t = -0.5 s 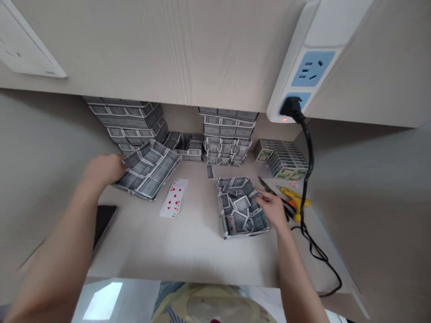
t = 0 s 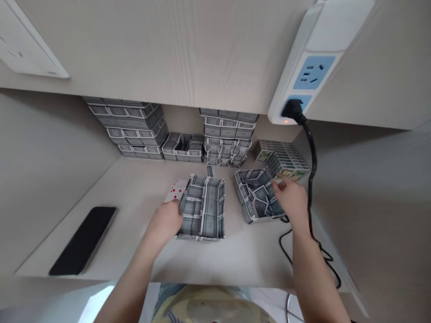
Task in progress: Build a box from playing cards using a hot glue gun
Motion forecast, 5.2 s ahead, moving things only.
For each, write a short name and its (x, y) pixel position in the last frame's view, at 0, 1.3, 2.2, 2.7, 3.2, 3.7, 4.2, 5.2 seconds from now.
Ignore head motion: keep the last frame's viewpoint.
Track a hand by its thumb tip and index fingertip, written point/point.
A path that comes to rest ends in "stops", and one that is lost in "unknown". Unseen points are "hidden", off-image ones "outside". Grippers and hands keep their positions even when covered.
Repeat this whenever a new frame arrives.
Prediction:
large playing-card box: (202, 208) (214, 218) stops
long card strip with white-bordered ends: hidden (222, 202) (206, 196) (199, 191) (216, 186) (177, 190) (172, 198) (176, 202)
short grey folded card strip: hidden hidden (235, 195) (260, 190) (258, 194) stops
card strip with club-face ends: hidden hidden (218, 223) (218, 223) (218, 223) (218, 223) (211, 211) (210, 215)
left hand: (179, 209)/(180, 210) (217, 204)/(207, 187) (199, 187)/(205, 181) (192, 183)/(203, 184) (210, 175)/(221, 186) (173, 180)/(188, 184) (167, 188)/(182, 190) (171, 191)/(185, 195)

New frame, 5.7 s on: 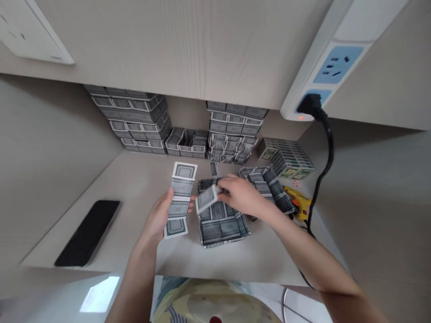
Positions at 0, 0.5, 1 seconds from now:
long card strip with white-bordered ends: (180, 199) (196, 199) (162, 197)
card strip with club-face ends: (210, 197) (212, 198) (185, 189)
left hand: (175, 189)/(188, 193) (191, 187)/(204, 197) (156, 188)/(176, 190)
right hand: (215, 199)/(221, 199) (216, 184)/(218, 191) (211, 200)/(222, 188)

